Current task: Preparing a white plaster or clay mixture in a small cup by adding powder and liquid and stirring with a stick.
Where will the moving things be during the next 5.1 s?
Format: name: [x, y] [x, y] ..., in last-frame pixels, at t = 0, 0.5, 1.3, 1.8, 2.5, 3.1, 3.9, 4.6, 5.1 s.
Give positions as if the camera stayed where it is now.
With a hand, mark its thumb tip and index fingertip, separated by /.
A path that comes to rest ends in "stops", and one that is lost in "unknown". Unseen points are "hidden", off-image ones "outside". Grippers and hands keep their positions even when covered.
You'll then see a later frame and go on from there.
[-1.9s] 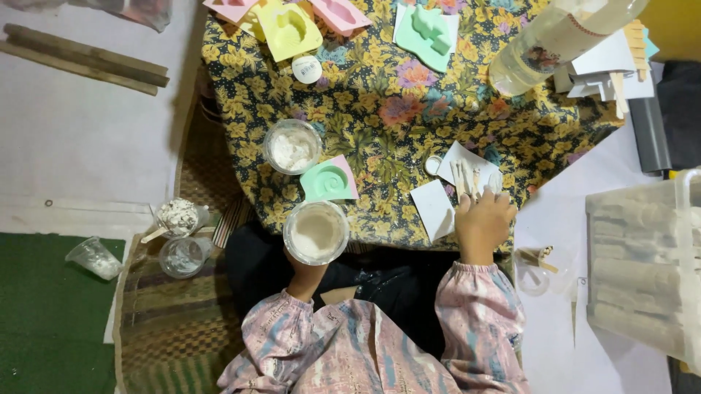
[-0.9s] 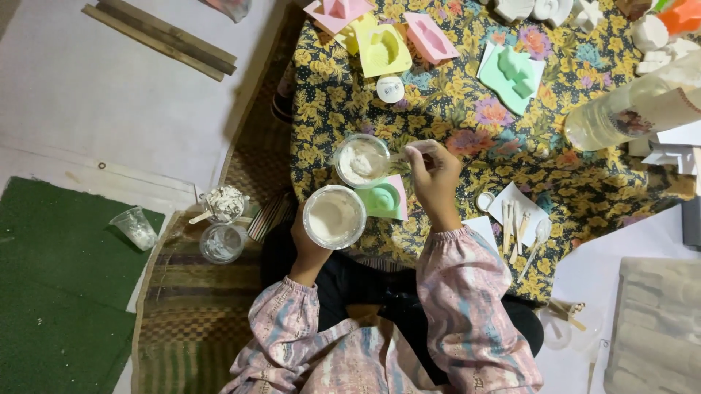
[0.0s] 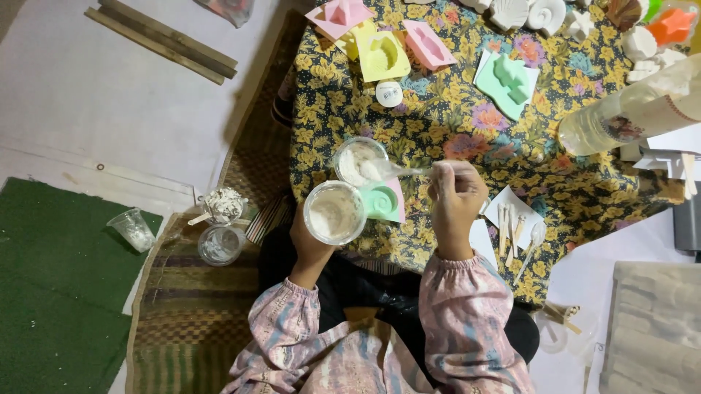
clear plastic cup of wet plaster mix: [334, 213] [350, 253] [406, 263] [415, 258] [425, 273] stops
pair of wooden stirring sticks: [505, 230] [505, 230] [512, 224] [524, 225] [433, 281] hidden hidden hidden hidden
left hand: [350, 217]/[322, 196] [367, 246]/[350, 223] [414, 257]/[400, 235] [420, 253]/[409, 235] [424, 258]/[419, 242] [416, 258]/[415, 243] [414, 265]/[415, 243] stops
right hand: [443, 163]/[434, 165] [429, 187]/[446, 166] [508, 239]/[513, 244] [529, 242]/[526, 240] [441, 291]/[444, 299] [436, 273]/[437, 275] [432, 267]/[434, 276] stops

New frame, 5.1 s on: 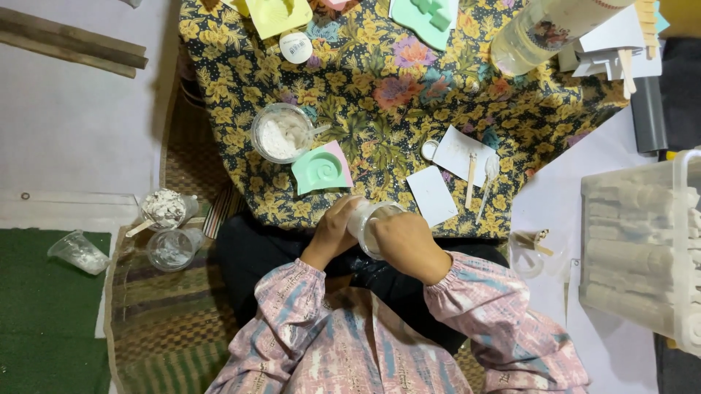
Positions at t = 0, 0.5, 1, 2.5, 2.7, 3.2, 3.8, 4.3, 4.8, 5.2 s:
clear plastic cup of wet plaster mix: [375, 228] [375, 227] [375, 226] [377, 243] [381, 244] [378, 245] [381, 252] [385, 242] [382, 229] [384, 217]
pair of wooden stirring sticks: hidden hidden hidden hidden hidden [398, 241] [407, 246] [397, 233] [389, 221] [395, 216]
right hand: [383, 225]/[384, 234] [389, 222]/[388, 232] [385, 224]/[382, 226] [389, 261]/[391, 260] [392, 256]/[400, 260] [424, 258]/[421, 251] [393, 258]/[400, 272] [394, 243]/[397, 259] [411, 226]/[414, 243] [413, 218]/[418, 236]

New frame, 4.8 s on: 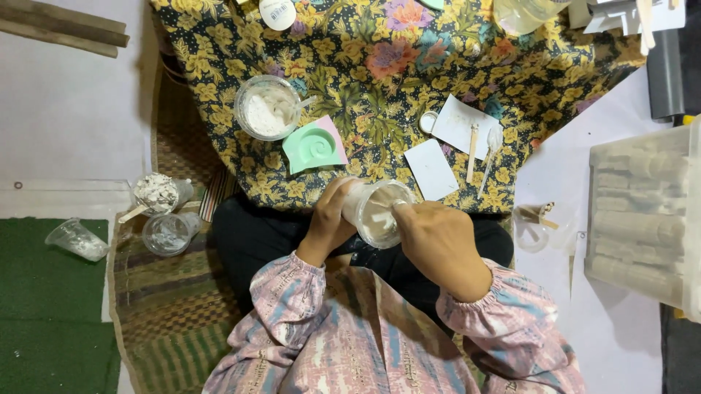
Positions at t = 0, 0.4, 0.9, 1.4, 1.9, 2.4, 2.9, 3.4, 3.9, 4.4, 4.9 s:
clear plastic cup of wet plaster mix: [379, 211] [381, 199] [374, 185] [353, 188] [316, 192] [254, 180] [246, 170] [248, 164] [247, 161] [255, 161] [265, 205]
clear plastic powder spoon: [299, 105] [299, 105] [299, 105] [299, 105] [299, 105] [287, 99] [290, 100] [287, 96] [282, 93] [247, 153] [288, 103]
pair of wooden stirring sticks: [386, 205] [393, 199] [408, 182] [466, 136] [450, 134] [447, 141] stops
left hand: [375, 203]/[363, 184] [371, 198]/[359, 177] [371, 193]/[354, 169] [358, 197]/[333, 174] [329, 191]/[299, 178] [282, 176]/[248, 169] [268, 175]/[234, 162] [265, 179]/[228, 159] [267, 180]/[228, 158] [265, 170]/[233, 152] [289, 184]/[256, 170]
right hand: [409, 210]/[412, 227] [411, 201]/[417, 219] [434, 191]/[428, 190] [471, 159]/[474, 151] [452, 157]/[471, 142] [293, 95]/[297, 97] [309, 82]/[307, 94] [298, 86]/[294, 97] [327, 74]/[318, 88] [270, 149]/[266, 155] [286, 120]/[302, 104]

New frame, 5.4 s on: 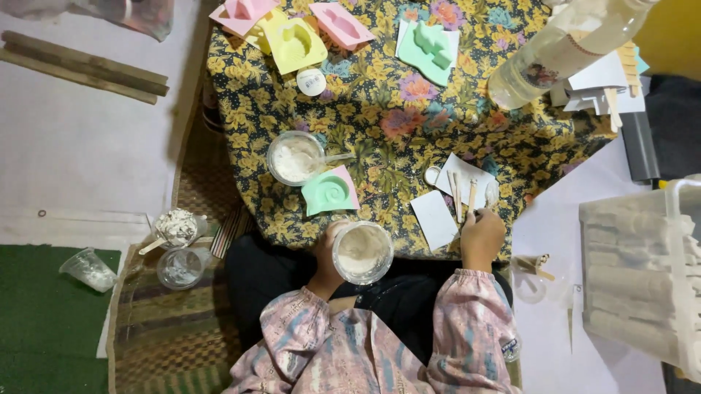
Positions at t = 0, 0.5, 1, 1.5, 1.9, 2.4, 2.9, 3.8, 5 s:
clear plastic cup of wet plaster mix: [361, 252] [367, 246] [368, 245] [377, 253] [378, 255] [377, 255] [379, 256] stops
pair of wooden stirring sticks: [456, 196] [456, 193] [461, 189] [414, 263] [381, 257] hidden hidden hidden hidden
left hand: [368, 240]/[350, 225] [368, 234]/[354, 222] [371, 234]/[355, 222] [380, 245]/[362, 225] [377, 243]/[370, 228] stops
right hand: [470, 215]/[478, 214] [453, 211]/[465, 211] [465, 205]/[473, 206] [437, 275]/[442, 274] [391, 259]/[394, 264] [389, 257]/[391, 262] [392, 250]/[394, 256] [395, 258]/[399, 271] [388, 250]/[388, 255]

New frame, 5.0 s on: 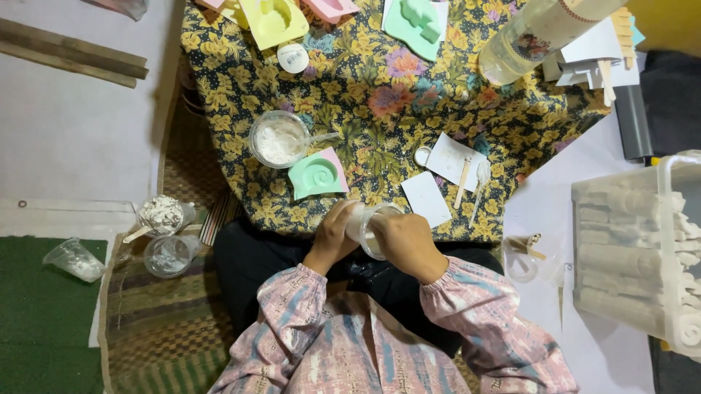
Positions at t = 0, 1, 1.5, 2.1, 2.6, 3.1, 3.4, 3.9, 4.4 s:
pair of wooden stirring sticks: hidden [375, 224] [383, 216] [389, 212] hidden hidden hidden [378, 224] [385, 215]
right hand: [379, 226]/[379, 230] [393, 224]/[396, 237] [397, 218]/[397, 225] [399, 214]/[399, 219] [378, 232]/[376, 232] [380, 238]/[377, 238] [388, 227]/[381, 223] [392, 229]/[392, 233] [399, 220]/[403, 227]

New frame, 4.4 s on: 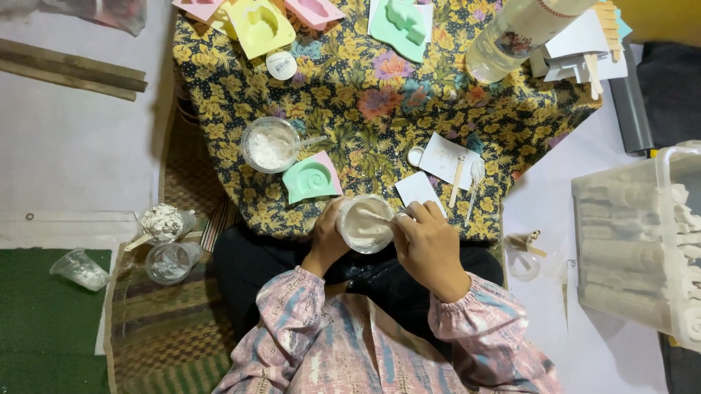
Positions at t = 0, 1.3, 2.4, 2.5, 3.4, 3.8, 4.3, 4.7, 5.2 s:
clear plastic cup of wet plaster mix: [365, 223] [293, 212] [338, 237] [344, 240] [346, 230] [340, 220] [327, 217] [316, 219] [317, 223]
pair of wooden stirring sticks: [379, 217] [444, 178] stops
green and pink spiral silicone mold: [312, 178] [321, 183] [370, 201] stops
plaster-coated plastic spoon: [474, 186] [474, 186] [385, 243] [369, 239] [363, 234] [362, 221] [374, 211] [392, 204] [382, 205]
left hand: [367, 221]/[353, 203] [330, 240]/[306, 212] [338, 237]/[316, 209] [341, 238]/[322, 210] [335, 219]/[329, 207] [331, 221]/[318, 204] [314, 225]/[302, 205] [311, 233]/[290, 209] [319, 233]/[293, 210]
right hand: [393, 221]/[397, 228] [347, 191]/[347, 195] [418, 269]/[416, 257] [394, 261]/[385, 242] [371, 232]/[367, 237] [385, 219]/[381, 223] [403, 210]/[399, 214] [420, 204]/[415, 207] [406, 217]/[415, 232]

